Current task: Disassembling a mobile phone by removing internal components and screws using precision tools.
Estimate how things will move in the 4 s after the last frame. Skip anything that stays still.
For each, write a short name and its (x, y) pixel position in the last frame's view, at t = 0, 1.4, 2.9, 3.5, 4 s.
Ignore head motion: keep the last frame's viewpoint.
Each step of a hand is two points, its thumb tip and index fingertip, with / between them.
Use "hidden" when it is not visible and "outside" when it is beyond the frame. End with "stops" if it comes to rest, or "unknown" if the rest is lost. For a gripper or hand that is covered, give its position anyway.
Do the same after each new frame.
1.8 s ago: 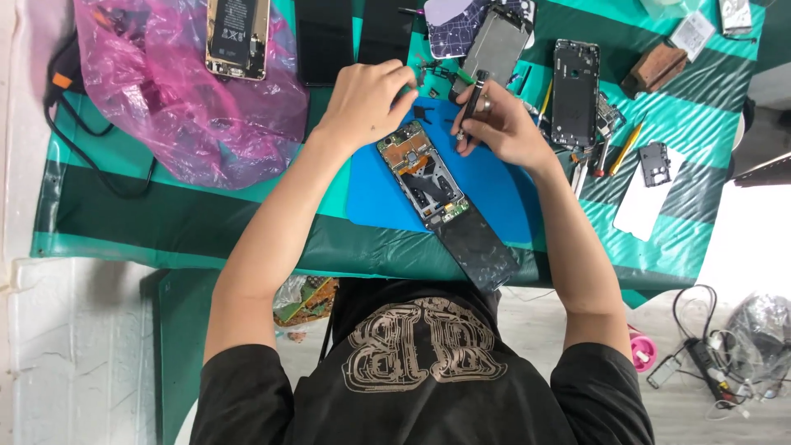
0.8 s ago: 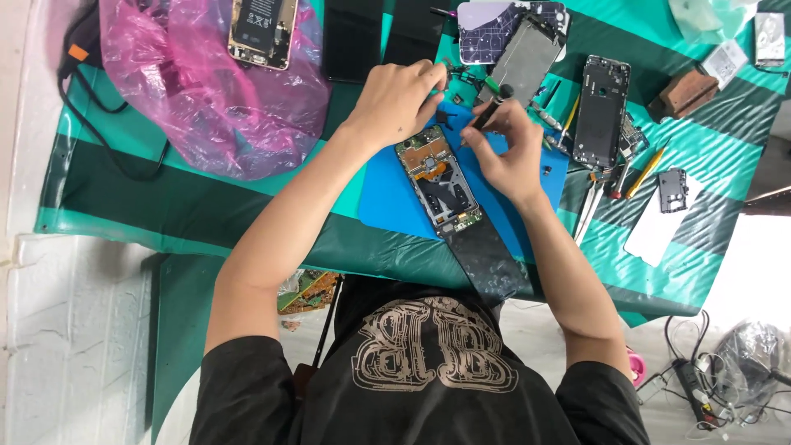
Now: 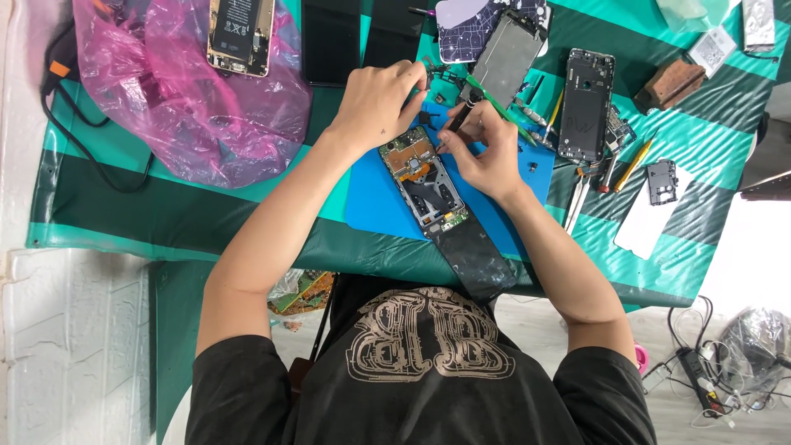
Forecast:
left hand: (427, 88)/(418, 88) (448, 123)/(461, 91) (469, 124)/(488, 123) stops
right hand: (441, 134)/(466, 133) (448, 143)/(458, 144) (441, 145)/(450, 139) (438, 149)/(449, 137) (446, 146)/(456, 136)

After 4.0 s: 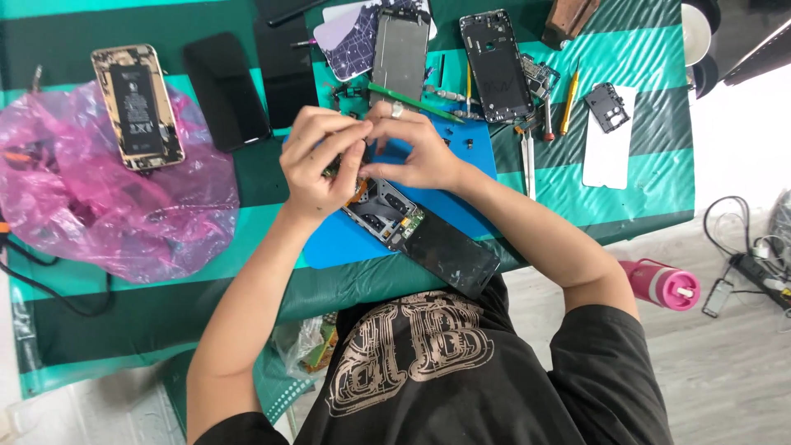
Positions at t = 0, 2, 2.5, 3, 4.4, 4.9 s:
left hand: (357, 136)/(374, 125) (330, 119)/(320, 81) (326, 119)/(316, 83) (333, 115)/(314, 84) (378, 142)/(382, 144) (366, 134)/(370, 137)

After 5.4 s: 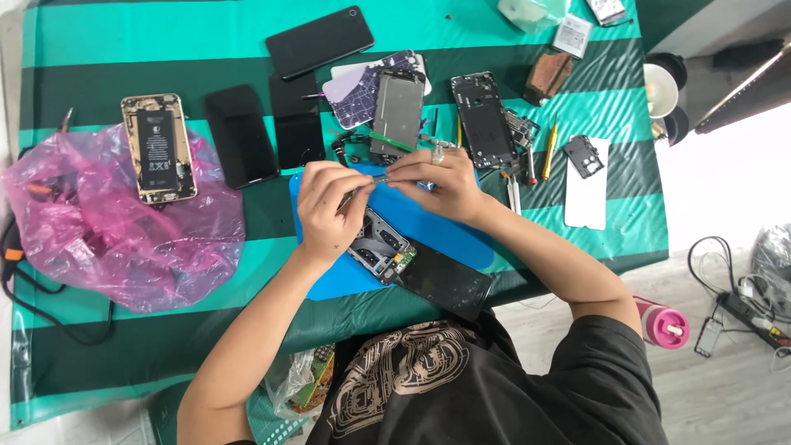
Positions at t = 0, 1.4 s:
small metal shield plate: (379, 179) (356, 170)
left hand: (371, 177)/(373, 178) (354, 172)/(352, 173)
right hand: (387, 178)/(385, 180) (790, 190)/outside

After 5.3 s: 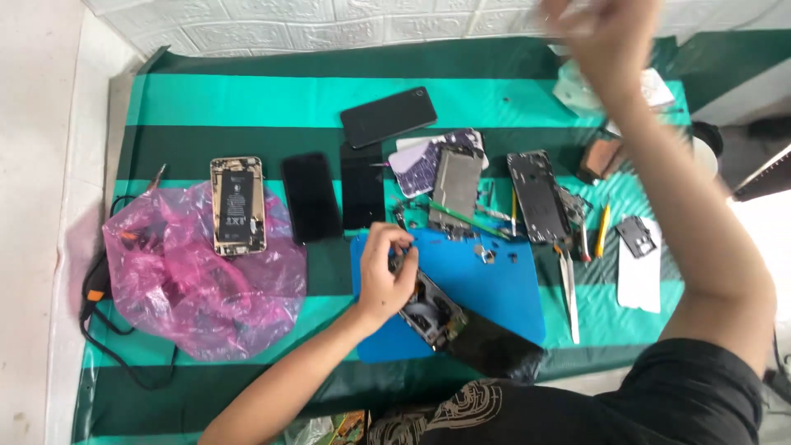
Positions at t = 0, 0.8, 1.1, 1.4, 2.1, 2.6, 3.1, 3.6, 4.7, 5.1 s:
small metal shield plate: hidden (450, 264) (448, 273) (451, 274) (448, 264) (449, 266) (448, 266) (449, 265) (452, 275) (456, 283)
black phone back housing: (539, 197) (539, 197) (539, 197) (539, 197) (539, 197) (538, 192) (555, 195) (596, 188) (557, 200) (560, 190)
left hand: (412, 245)/(410, 244) (443, 265)/(448, 263) (440, 273)/(442, 274) (448, 279)/(447, 276) (443, 269)/(435, 268) (444, 270)/(437, 272) (445, 269)/(437, 272) (444, 269)/(436, 273) (449, 280)/(449, 281) (451, 288)/(453, 290)
right hand: (522, 38)/(525, 53) (450, 263)/(459, 272) (455, 276)/(455, 281) (458, 279)/(459, 283) (601, 188)/(605, 193) (526, 221)/(537, 196) (537, 212)/(564, 192) (615, 178)/(625, 196) (563, 204)/(578, 191) (566, 211)/(573, 193)

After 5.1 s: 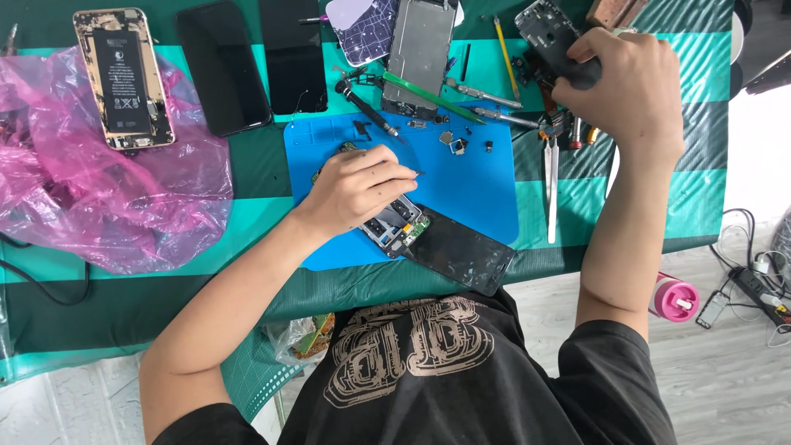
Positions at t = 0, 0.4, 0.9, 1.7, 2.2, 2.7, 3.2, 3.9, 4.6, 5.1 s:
small metal shield plate: (417, 174) (419, 178) (418, 181) (422, 174) (418, 174) (413, 165) (408, 161) (408, 163) (407, 158) (414, 160)
black phone back housing: (559, 44) (630, 34) (671, 52) (669, 55) stops
silver precision knife: (507, 119) (507, 119) (507, 119) (507, 119) (507, 119) (507, 119) (507, 119) (507, 119) (448, 150) (449, 148)
gray metal-backed phone screen: (419, 54) (419, 54) (419, 54) (419, 54) (408, 54) (392, 50) stops
left hand: (410, 181)/(413, 183) (404, 180)/(413, 179) (407, 186)/(415, 182) (408, 187)/(418, 179) (410, 184)/(417, 179) (409, 184)/(417, 176) (403, 164)/(404, 163) (402, 163)/(406, 162) (399, 154)/(400, 158) (404, 164)/(408, 166)
right hand: (565, 79)/(577, 52) (671, 9)/(686, 42) (753, 7)/(769, 38) outside/(661, 10) (429, 120)/(426, 77) (528, 69)/(529, 64) (497, 97)/(499, 87) (497, 87)/(504, 66) (436, 154)/(435, 147) (433, 155)/(432, 144)

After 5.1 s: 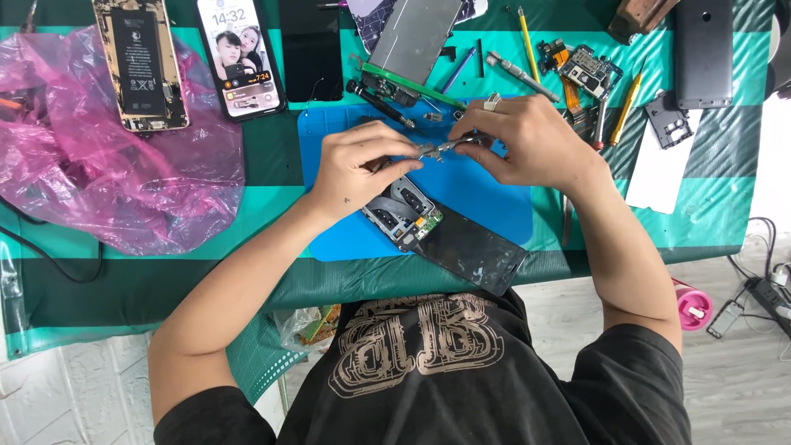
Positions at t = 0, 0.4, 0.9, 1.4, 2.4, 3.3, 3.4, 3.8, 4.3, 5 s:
small metal shield plate: (430, 152) (424, 153) (422, 166) (422, 157) (418, 159) (419, 161) (418, 165) (421, 172) (432, 164) (430, 125)
silver precision knife: (467, 141) (450, 149) (445, 153) (439, 158) (434, 155) (435, 158) (435, 160) (437, 174) (508, 130) hidden
left hand: (419, 155)/(423, 158) (414, 149)/(416, 154) (409, 154)/(418, 165) (416, 155)/(416, 159) (412, 161)/(412, 165) (413, 161)/(414, 166) (411, 164)/(415, 169) (411, 167)/(417, 172) (428, 164)/(420, 174) (426, 165)/(418, 116)
right hand: (449, 147)/(449, 136) (435, 163)/(425, 143) (454, 135)/(443, 129) (423, 169)/(422, 127) (422, 172)/(418, 138) (425, 166)/(425, 144) (425, 167)/(423, 150) (422, 180)/(438, 104) (512, 114)/(508, 103) (466, 124)/(463, 119)

